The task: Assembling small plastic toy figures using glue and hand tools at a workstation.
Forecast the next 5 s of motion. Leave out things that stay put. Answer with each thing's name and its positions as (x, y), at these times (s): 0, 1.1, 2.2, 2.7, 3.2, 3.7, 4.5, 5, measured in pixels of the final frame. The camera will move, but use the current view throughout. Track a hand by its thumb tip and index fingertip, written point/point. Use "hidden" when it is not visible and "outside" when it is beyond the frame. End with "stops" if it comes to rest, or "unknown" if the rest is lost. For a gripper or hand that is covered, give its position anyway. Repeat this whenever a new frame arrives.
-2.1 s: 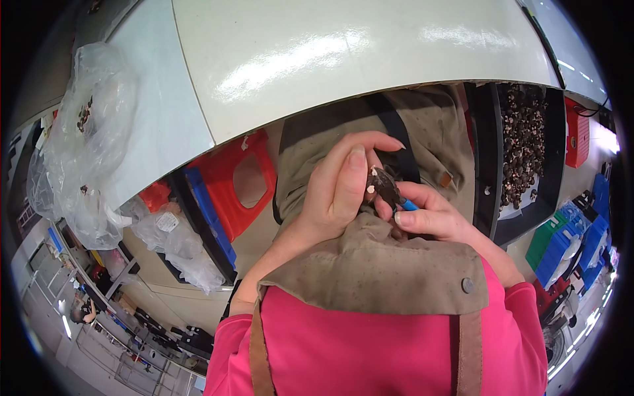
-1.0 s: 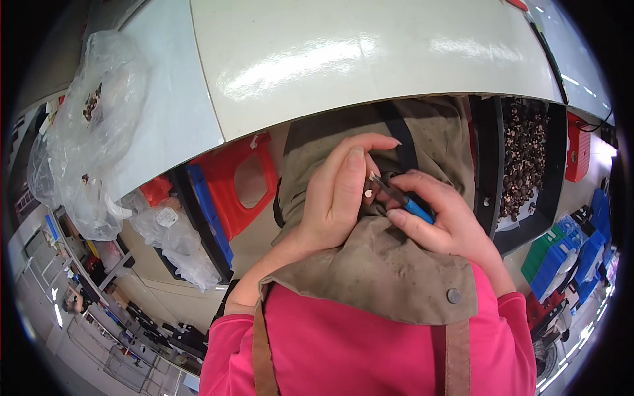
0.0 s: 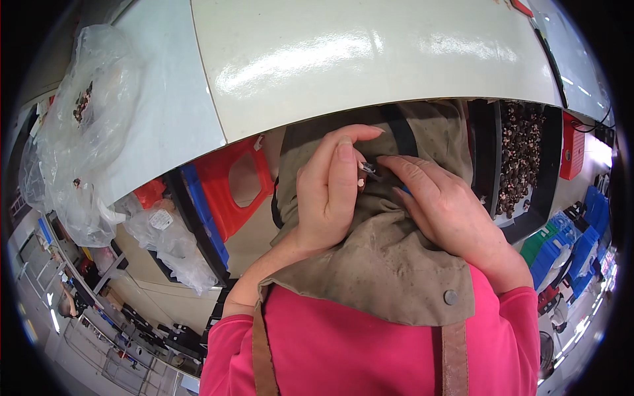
small brown-haired toy figure: (362, 176) (366, 175) (384, 181) (358, 179) (330, 177) (389, 170) (372, 183) (376, 166)
blue-handled pliers: (389, 180) (401, 182) (414, 195) (479, 203) (483, 171) (497, 178) (483, 206) (468, 206)
left hand: (344, 144)/(369, 133) (350, 143)/(365, 115) (372, 143)/(394, 121) (354, 181)/(372, 156) (322, 131)/(357, 106) (380, 115)/(428, 118) (335, 112)/(434, 124) (422, 150)/(441, 123)
right hand: (406, 194)/(391, 160) (399, 196)/(392, 168) (402, 231)/(401, 214) (453, 210)/(461, 198) (444, 198)/(462, 187) (460, 200)/(474, 189) (450, 235)/(458, 214) (436, 242)/(436, 220)

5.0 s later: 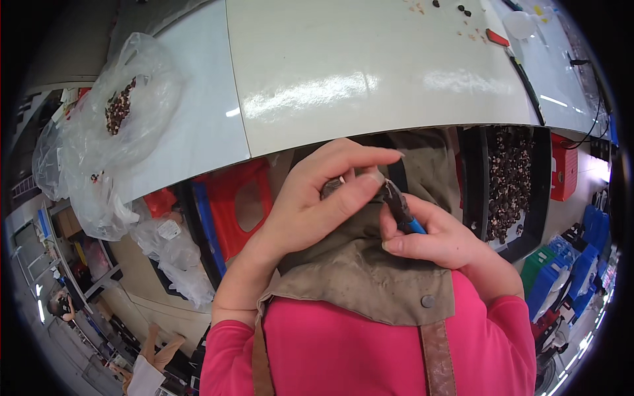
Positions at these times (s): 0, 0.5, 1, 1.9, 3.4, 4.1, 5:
small brown-haired toy figure: (332, 188) (381, 193) (356, 183) (299, 162) (305, 188) (301, 189) (305, 195)
blue-handled pliers: (403, 216) (436, 211) (480, 191) (576, 88) (531, 73) stops
black utility knife: (528, 89) (528, 89) (528, 89) (528, 89) (489, 170) (407, 235) (389, 237)
left hand: (365, 175)/(387, 155) (424, 204)/(415, 193) unknown
right hand: (389, 251)/(391, 234) (434, 237)/(399, 226) (479, 214)/(442, 196) (569, 91)/(564, 85) (492, 165)/(480, 139) (368, 254)/(385, 242) (336, 253)/(366, 242)

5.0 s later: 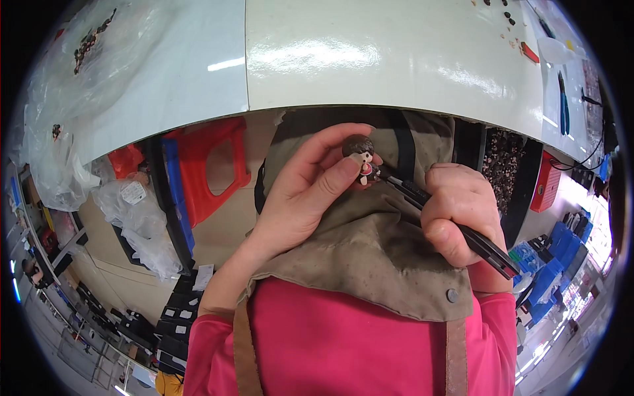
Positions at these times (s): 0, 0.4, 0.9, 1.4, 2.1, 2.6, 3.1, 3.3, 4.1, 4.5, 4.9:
small brown-haired toy figure: (362, 159) (362, 160) (353, 149) (345, 139) (348, 149) (341, 143) (354, 159) (351, 175) (354, 197) stops
black utility knife: (451, 221) (451, 218) (445, 203) (439, 178) (462, 195) (445, 171) (441, 201) (439, 207) (465, 207) (445, 210) (441, 216)
left hand: (354, 160)/(362, 127) (356, 161)/(363, 130) (348, 153)/(351, 121) (343, 146)/(338, 109) (354, 165)/(348, 122) (348, 161)/(331, 121) (341, 147)/(351, 133) (345, 158)/(360, 150) (343, 175)/(355, 170) stops
right hand: (427, 237)/(437, 224) (424, 232)/(437, 221) (428, 188)/(431, 210) (437, 139)/(429, 188) (429, 165)/(432, 190) (438, 125)/(433, 173) (405, 186)/(417, 195) (404, 202)/(414, 201) (458, 206)/(451, 219) (417, 213)/(430, 214) (403, 227)/(424, 215)

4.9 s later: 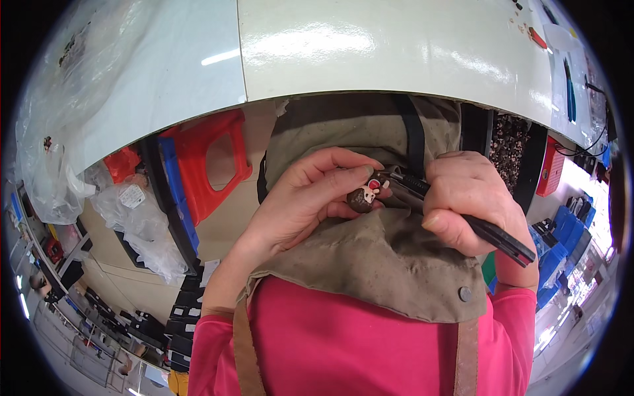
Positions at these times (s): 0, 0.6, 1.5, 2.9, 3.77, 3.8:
small brown-haired toy figure: (367, 193) (371, 194) (365, 190) (371, 193) (375, 180) (375, 179)
black utility knife: (461, 216) (457, 208) (472, 201) (455, 219) (453, 190) (454, 189)
right hand: (425, 231)/(443, 215) (428, 207)/(444, 210) (468, 164)/(458, 206) (413, 222)/(446, 211) (436, 168)/(439, 207) (438, 161)/(438, 203)

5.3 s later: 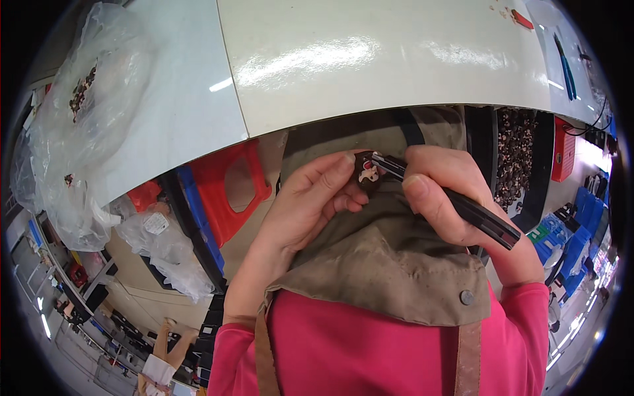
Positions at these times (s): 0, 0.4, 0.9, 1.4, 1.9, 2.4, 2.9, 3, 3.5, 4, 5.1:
small brown-haired toy figure: (368, 170) (368, 163) (367, 171) (355, 165) (349, 172) (354, 175) (358, 177) (361, 178) (358, 175) (342, 157) (362, 181)
black utility knife: (448, 199) (449, 170) (448, 193) (432, 173) (444, 202) (435, 209) (429, 217) (432, 215) (427, 204) (423, 167) (443, 209)
left hand: (341, 158)/(366, 154) (347, 158)/(363, 147) (339, 163)/(368, 146) (335, 176)/(354, 138) (328, 186)/(352, 144) unknown
right hand: (409, 185)/(424, 195) (420, 130)/(427, 176) (417, 159)/(426, 201) (416, 130)/(424, 185) (431, 182)/(437, 221) (404, 204)/(419, 221) (395, 218)/(416, 221) (396, 219)/(419, 221) (401, 184)/(411, 218) (410, 126)/(423, 176) (394, 206)/(411, 210)

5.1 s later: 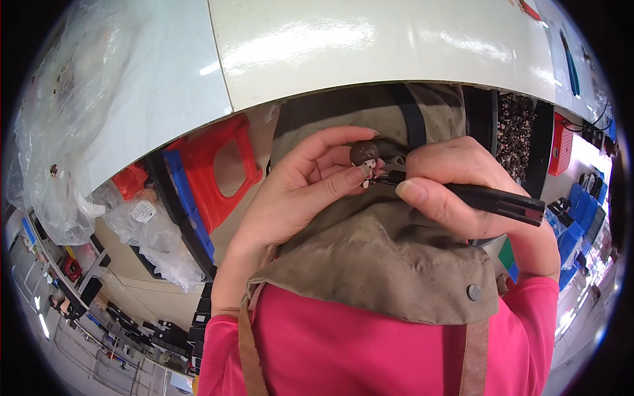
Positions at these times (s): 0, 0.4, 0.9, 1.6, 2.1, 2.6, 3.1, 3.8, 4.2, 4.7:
small brown-haired toy figure: (367, 161) (370, 166) (361, 144) (346, 133) (344, 135) (349, 144) (352, 146) (352, 141) (344, 140) (344, 143)
black utility knife: (461, 196) (468, 188) (457, 172) (446, 159) (444, 154) (462, 193) (453, 196) (447, 163) (456, 150) (448, 185)
left hand: (361, 170)/(369, 132) (365, 170)/(372, 137) (358, 149)/(356, 116) (342, 142)/(336, 107) (341, 149)/(333, 111) (347, 156)/(334, 117) (350, 160)/(337, 124) (347, 152)/(340, 118) (341, 150)/(334, 113) (342, 153)/(331, 121)
right hand: (409, 191)/(423, 195) (414, 194)/(433, 195) (433, 138)/(439, 180) (449, 118)/(441, 171) (458, 109)/(443, 159) (472, 191)/(449, 204) (427, 204)/(439, 202) (446, 124)/(441, 177) (471, 106)/(458, 164) (437, 170)/(434, 196)

